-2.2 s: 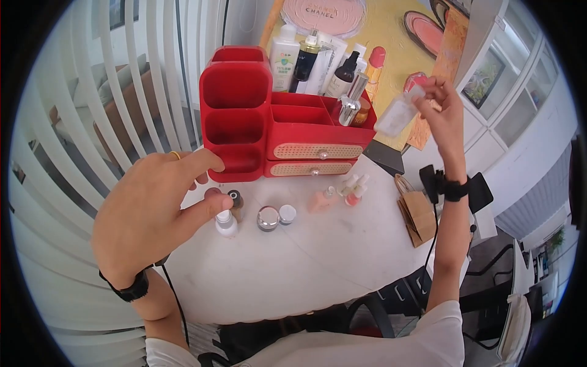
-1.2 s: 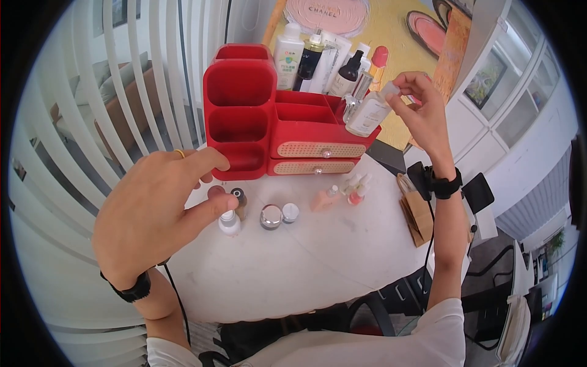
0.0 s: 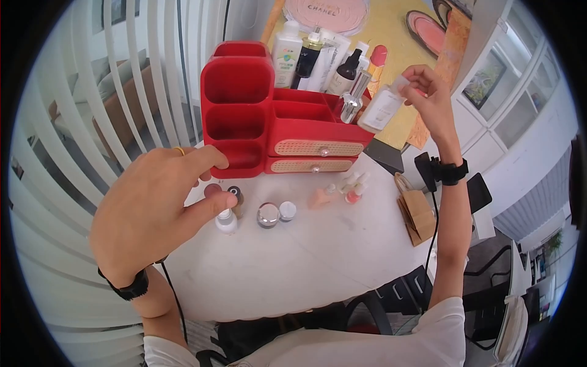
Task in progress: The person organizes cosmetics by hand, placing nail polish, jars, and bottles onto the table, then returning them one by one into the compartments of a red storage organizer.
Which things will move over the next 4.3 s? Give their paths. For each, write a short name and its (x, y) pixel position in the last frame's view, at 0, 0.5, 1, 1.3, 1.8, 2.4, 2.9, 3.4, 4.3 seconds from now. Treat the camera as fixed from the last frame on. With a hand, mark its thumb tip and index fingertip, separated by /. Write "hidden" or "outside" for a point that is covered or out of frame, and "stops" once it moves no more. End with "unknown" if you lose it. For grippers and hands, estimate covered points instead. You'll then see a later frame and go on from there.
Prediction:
frosted white bottle with clear cap: (383, 106) (389, 75) (380, 82) (380, 87) (371, 91) stops
tall shiny silver bottle: (354, 98) (354, 98) (354, 98) (354, 98) (354, 98) (355, 98) (346, 84) (348, 80) (348, 80)
square pale pink foundation bottle: (320, 197) (320, 197) (320, 197) (320, 197) (320, 197) (320, 197) (320, 197) (320, 197) (361, 95)
left hand: (227, 197)/(216, 170) (228, 198)/(216, 170) (229, 197)/(220, 169) (236, 202)/(224, 169) (234, 198)/(223, 170) (235, 199)/(226, 171) (240, 205)/(227, 173) (234, 205)/(222, 173) (236, 207)/(227, 176)
right hand: (402, 85)/(405, 76) (406, 68)/(410, 59) (393, 86)/(398, 73) (391, 91)/(394, 77) (374, 86)/(375, 74) (364, 109)/(368, 90) (346, 100)/(350, 81) (350, 136)/(358, 117) (374, 82)/(379, 63)

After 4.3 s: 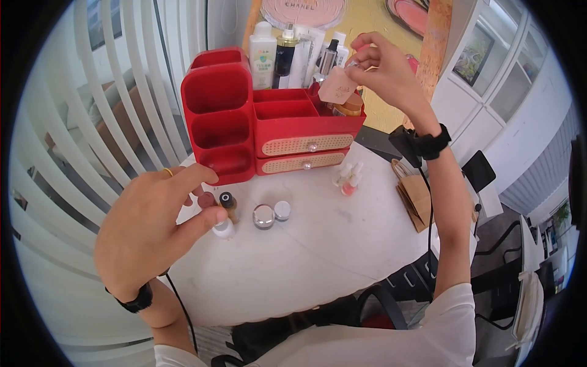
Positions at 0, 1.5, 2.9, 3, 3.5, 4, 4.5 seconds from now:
square pale pink foundation bottle: (338, 85) (326, 103) stops
pale yellow nail polish: (354, 177) (354, 177) (357, 171) (362, 167) (281, 93) (261, 107) (262, 108)
left hand: (219, 213)/(208, 185) (218, 214)/(206, 185) (215, 213)/(202, 186) (215, 214)/(200, 186) (210, 216)/(199, 189) (213, 224)/(201, 191) (218, 221)/(202, 188)
right hand: (350, 70)/(354, 50) (373, 127)/(377, 114) (364, 170)/(363, 161) (369, 165)/(370, 156) (299, 73)/(298, 54) (269, 103)/(272, 89) (356, 178)/(360, 168)

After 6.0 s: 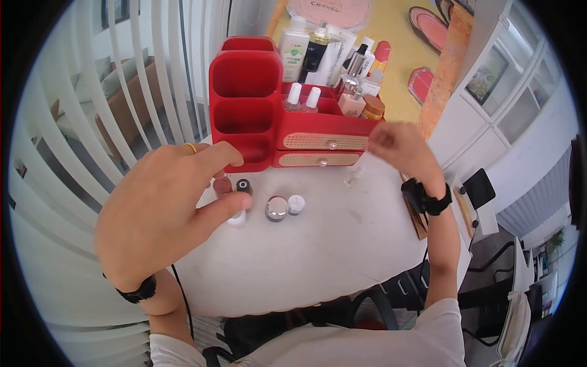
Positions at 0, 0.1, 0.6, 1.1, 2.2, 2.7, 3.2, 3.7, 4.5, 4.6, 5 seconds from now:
clear nail polish: (351, 178) (351, 178) (358, 154) (332, 103) stops
white pump bottle with silver collar: (237, 218) (237, 218) (237, 218) (237, 218) (231, 212) (247, 188) (307, 61) (292, 73) stops
yellow oil bottle with black cap: (244, 187) (244, 187) (244, 187) (244, 187) hidden hidden hidden hidden (240, 197) (244, 178) (334, 55)
left hand: (243, 203)/(231, 165) (245, 204)/(234, 166) (243, 198)/(231, 165) (239, 199)/(220, 163) (217, 180)/(213, 158) (209, 175)/(206, 157) (223, 185)/(216, 167) (212, 179)/(210, 161) (202, 172)/(201, 158) (203, 173)/(201, 159) (221, 182)/(209, 160)
right hand: (371, 142)/(376, 133) (369, 163)/(372, 154) (373, 140)/(372, 130) (339, 92)/(336, 87) (233, 218)/(226, 196) (265, 178)/(253, 142) (309, 54)/(317, 31) (295, 76)/(292, 58) (242, 202)/(237, 174) (248, 184)/(241, 153) (337, 58)/(342, 37)

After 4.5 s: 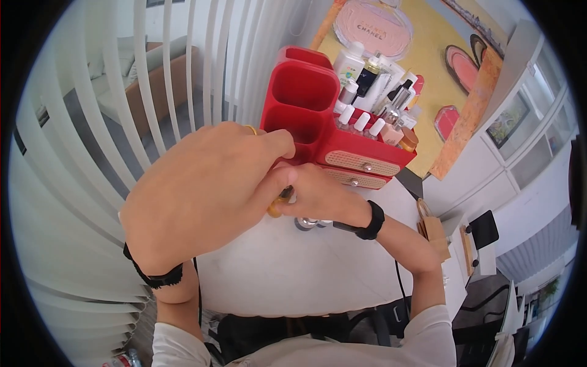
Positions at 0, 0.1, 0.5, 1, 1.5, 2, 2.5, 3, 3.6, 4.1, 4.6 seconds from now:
yellow oil bottle with black cap: (280, 202) (291, 185) (389, 88) (361, 105) stops
coral bottle with brown cap: (274, 197) (274, 197) (274, 197) (274, 197) (274, 197) (301, 144) (387, 104) (376, 109) stops
black jar with silver lid: (305, 222) (305, 222) (305, 222) (305, 222) (305, 222) (305, 222) (305, 222) (305, 222) (309, 218) (427, 117) (416, 130)
left hand: (279, 171)/(276, 158) (278, 173)/(274, 158) (292, 184)/(281, 161) (291, 186)/(281, 164) (277, 173)/(274, 161) (281, 177)/(274, 155) (298, 189)/(280, 160) (299, 191)/(282, 161) (298, 189)/(290, 163) (300, 191)/(291, 161) (300, 193)/(292, 164)
right hand: (282, 207)/(280, 179) (295, 190)/(292, 161) (392, 91)/(397, 73) (368, 112)/(367, 93) (289, 184)/(290, 167) (320, 134)/(329, 112) (396, 96)/(402, 84) (380, 106)/(382, 98) (318, 226)/(319, 210) (425, 124)/(432, 111) (418, 133)/(424, 121)

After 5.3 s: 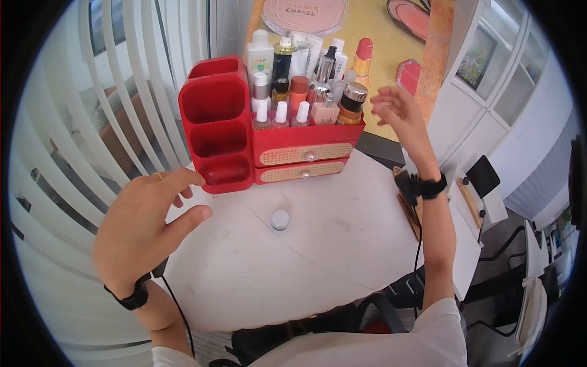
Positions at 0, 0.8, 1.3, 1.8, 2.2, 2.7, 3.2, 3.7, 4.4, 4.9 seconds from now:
pale yellow nail polish: (261, 117) (261, 117) (261, 117) (261, 117) (261, 117) (263, 117) (254, 95) (227, 212) stops
pink nail polish: (281, 117) (281, 117) (281, 117) (281, 117) (281, 117) (281, 117) (281, 117) (281, 117) (283, 117) (248, 135)
small blue jar with silver lid: (280, 220) (280, 220) (279, 220) (191, 238) (191, 245) stops
left hand: (206, 211)/(195, 186) (284, 214)/(286, 188) (283, 231)/(286, 217) (196, 248)/(195, 235) (200, 234)/(193, 210) (272, 105)/(263, 97) (259, 78)/(248, 75) (227, 204)/(225, 198) (294, 107)/(279, 100) (235, 106)/(230, 103)
right hand: (374, 106)/(380, 92) (396, 155)/(385, 157) (394, 155)/(385, 159) (393, 155)/(384, 159) (390, 156)/(381, 160) stops

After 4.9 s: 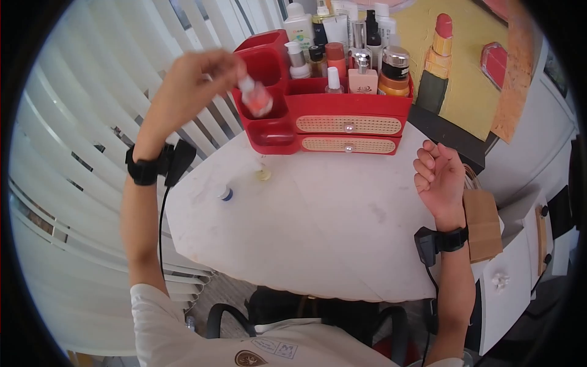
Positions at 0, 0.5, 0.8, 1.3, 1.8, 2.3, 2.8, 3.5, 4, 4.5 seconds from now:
pink nail polish: (256, 99) (243, 168) (248, 170) (249, 170) (249, 170) (249, 170) (249, 170) (254, 169) stops
clear nail polish: (334, 83) (334, 83) (334, 83) (334, 83) (287, 84) (246, 180) (252, 180) (257, 182) stops
left hand: (237, 75)/(239, 73) (233, 161)/(236, 155) (240, 164)/(244, 156) (318, 76)/(313, 68) (270, 74)/(270, 66) (237, 176)/(243, 168) (236, 183)/(246, 151) (250, 191)/(267, 170) (264, 114)/(269, 85) (304, 58)/(302, 36)

